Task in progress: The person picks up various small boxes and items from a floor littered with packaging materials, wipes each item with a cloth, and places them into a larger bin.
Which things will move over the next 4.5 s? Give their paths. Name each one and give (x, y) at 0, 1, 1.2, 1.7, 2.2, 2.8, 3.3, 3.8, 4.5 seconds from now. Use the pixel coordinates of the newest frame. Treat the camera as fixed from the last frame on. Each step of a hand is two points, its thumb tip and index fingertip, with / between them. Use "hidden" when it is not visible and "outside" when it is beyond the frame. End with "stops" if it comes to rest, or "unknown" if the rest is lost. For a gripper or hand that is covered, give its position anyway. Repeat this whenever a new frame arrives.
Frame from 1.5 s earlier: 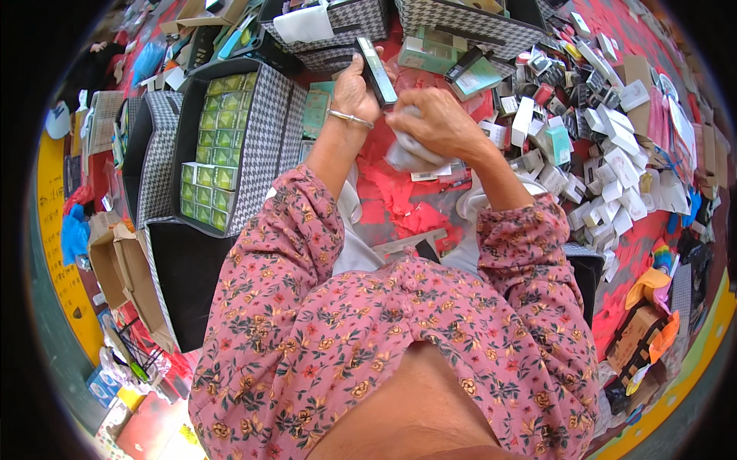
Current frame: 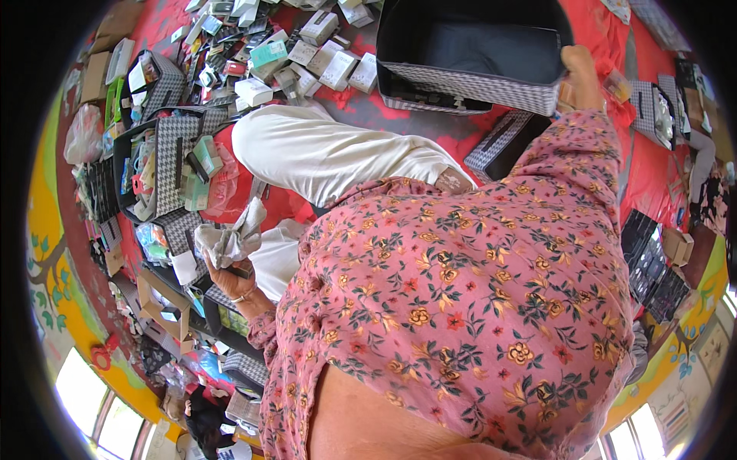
grey wiping cloth: (230, 239) (212, 233) (213, 220) (204, 170) (201, 161) (190, 238) (175, 231) (196, 250) (220, 278)
empty houndstooth fabric bin: (472, 55) (566, 56) (558, 57) (541, 54) stops
slim black and gold box: (234, 271) (219, 265) (212, 249) (192, 191) (199, 234) (202, 229) (178, 240) (170, 263) (413, 46)
left hand: (203, 250)/(212, 237) (185, 247)/(195, 234) (180, 233)/(192, 213) (194, 177)/(181, 169) (168, 250)/(173, 229) (168, 252)/(177, 229) (147, 249)/(162, 216) (171, 252)/(170, 237) (213, 280)/(206, 280)
right hand: (569, 56)/(569, 59) (573, 114)/(582, 116) (564, 95)/(562, 111) (225, 132)/(216, 125) (186, 170)/(175, 157) (191, 247)/(189, 236) (192, 252)/(187, 230) (194, 248)/(187, 239) (413, 67)/(417, 61)

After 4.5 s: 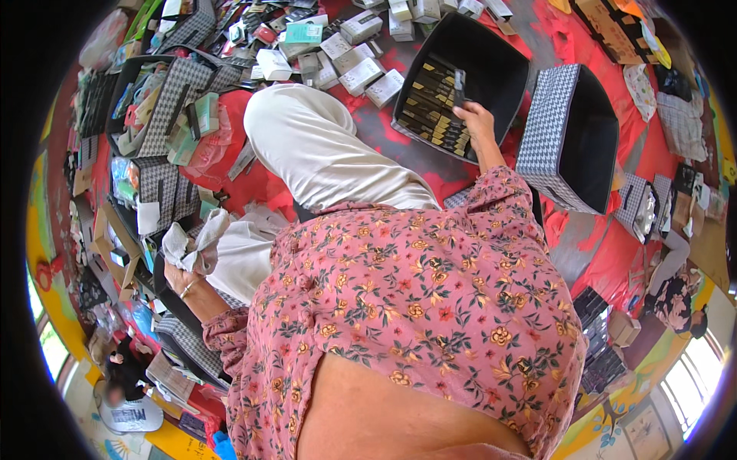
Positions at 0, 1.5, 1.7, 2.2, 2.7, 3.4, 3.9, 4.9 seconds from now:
grey wiping cloth: (193, 242) (191, 268) (192, 271) (217, 246) (193, 236) (206, 208) (207, 197) (210, 144)
slim black and gold box: (459, 90) (474, 124) (471, 127) hidden hidden hidden hidden hidden
left hand: (186, 242)/(178, 238) (169, 256)/(172, 245) (166, 257)/(173, 245) (185, 254)/(186, 235) (172, 241)/(171, 223) (236, 215)/(233, 208) (222, 199)/(222, 208) (202, 219)/(198, 221)
right hand: (452, 109)/(457, 104) (485, 119)/(484, 114) (486, 124)/(487, 114) (469, 74)/(466, 70) (205, 247)/(172, 235) (214, 208)/(191, 206) (218, 198)/(198, 197) (171, 149)/(185, 150)

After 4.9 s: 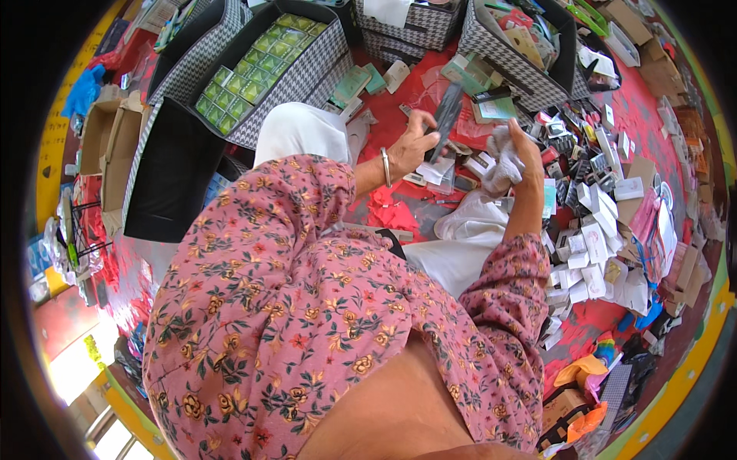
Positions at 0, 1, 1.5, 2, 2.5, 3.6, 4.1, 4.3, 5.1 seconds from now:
grey wiping cloth: (502, 161) (524, 158) (528, 152) (536, 142) (518, 115) (484, 125) (537, 139) (507, 129) (531, 136)
slim black and gold box: (442, 124) (469, 70) (486, 77) (481, 89) (493, 123) (470, 131) (499, 123) (485, 110) (488, 109)
slim black box: (451, 113) (488, 77) (509, 88) (507, 88) stops
left hand: (439, 138)/(432, 127) (470, 86)/(468, 80) (486, 94)/(488, 80) (478, 80)/(495, 94) (500, 112)/(505, 121) (491, 104)/(500, 117) (497, 106)/(501, 123) (487, 104)/(491, 111) (482, 100)/(499, 110)
right hand: (510, 123)/(501, 130) (533, 130)/(534, 136) (540, 125)/(541, 129) (557, 119)/(550, 123) (518, 102)/(531, 103) (491, 106)/(506, 104) (561, 113)/(557, 120) (511, 107)/(523, 104) (552, 108)/(548, 115)

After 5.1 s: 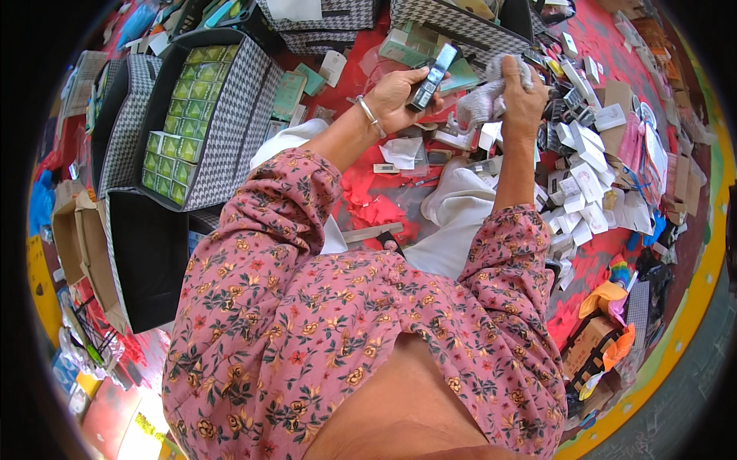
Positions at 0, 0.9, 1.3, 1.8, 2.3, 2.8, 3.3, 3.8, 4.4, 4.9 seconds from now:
grey wiping cloth: (488, 94) (441, 128) (455, 119) (444, 126) (437, 107) (443, 109) (449, 61) (440, 57) (325, 70) (318, 85)
slim black and gold box: (433, 77) (415, 57) (397, 64) (377, 64) (378, 60) (424, 106) (419, 85) (406, 69) (528, 280) (511, 283)
left hand: (424, 69)/(446, 75) (416, 48)/(411, 39) (381, 31)/(403, 44) (345, 44)/(370, 48) (356, 46)/(374, 45) (431, 69)/(449, 78) (412, 49)/(428, 63) (386, 34)/(407, 44) (332, 70)/(338, 60) (326, 66)/(331, 72)
right hand: (505, 58)/(503, 67) (438, 90)/(436, 91) (454, 72)/(452, 82) (443, 80)/(451, 90) (442, 77)/(454, 76) (451, 65)/(441, 69) (417, 85)/(438, 98) (433, 107)/(441, 95) (520, 287)/(526, 287) (515, 292)/(514, 290)

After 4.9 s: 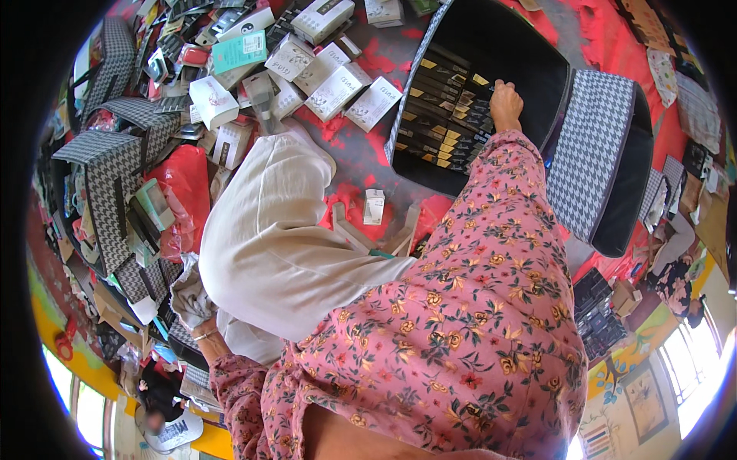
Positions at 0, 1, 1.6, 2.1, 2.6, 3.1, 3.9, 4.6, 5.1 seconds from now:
grey wiping cloth: (191, 294) (193, 279) (175, 272) (159, 317) (134, 321) (119, 331) (114, 324) (111, 332) (105, 326)
left hand: (178, 294)/(182, 281) (180, 288)/(183, 274) (167, 259)/(167, 246) (207, 254)/(208, 250) (186, 246)/(163, 246) (180, 263)/(176, 256) (196, 288)/(194, 280) (190, 253)/(177, 249) (181, 252)/(173, 258)
right hand: (500, 89)/(499, 87) (496, 91)/(502, 80) (187, 298)/(150, 287) (164, 322)/(154, 310) (144, 335)/(132, 312) (133, 345)/(122, 324) (126, 338)/(118, 316) (123, 343)/(112, 322) (119, 340)/(109, 313)

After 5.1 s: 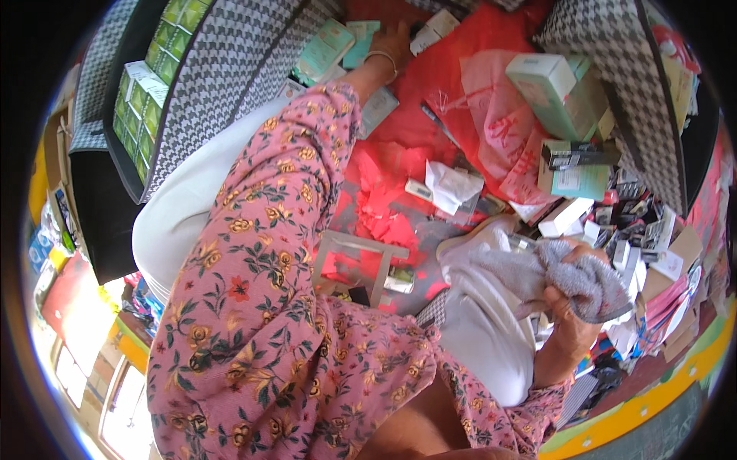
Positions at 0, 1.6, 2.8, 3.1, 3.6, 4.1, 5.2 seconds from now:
grey wiping cloth: (573, 279) (530, 356) (586, 317) (584, 311) (619, 276) (596, 305) (598, 275)
slim black box with gold ends: hidden (408, 154) (564, 278) (566, 281) (568, 285) (593, 252) (556, 290)
left hand: (406, 46)/(400, 24) (436, 168)/(433, 161) (577, 231)/(584, 255) (601, 246)/(602, 262) (596, 232)/(595, 252) (607, 202)/(602, 224) (591, 230)/(588, 249)
right hand: (543, 293)/(568, 257) (523, 355)/(553, 339) (624, 334)/(619, 315) (578, 313)/(600, 313) (616, 283)/(626, 277) (623, 303)/(617, 288) (587, 283)/(603, 273)

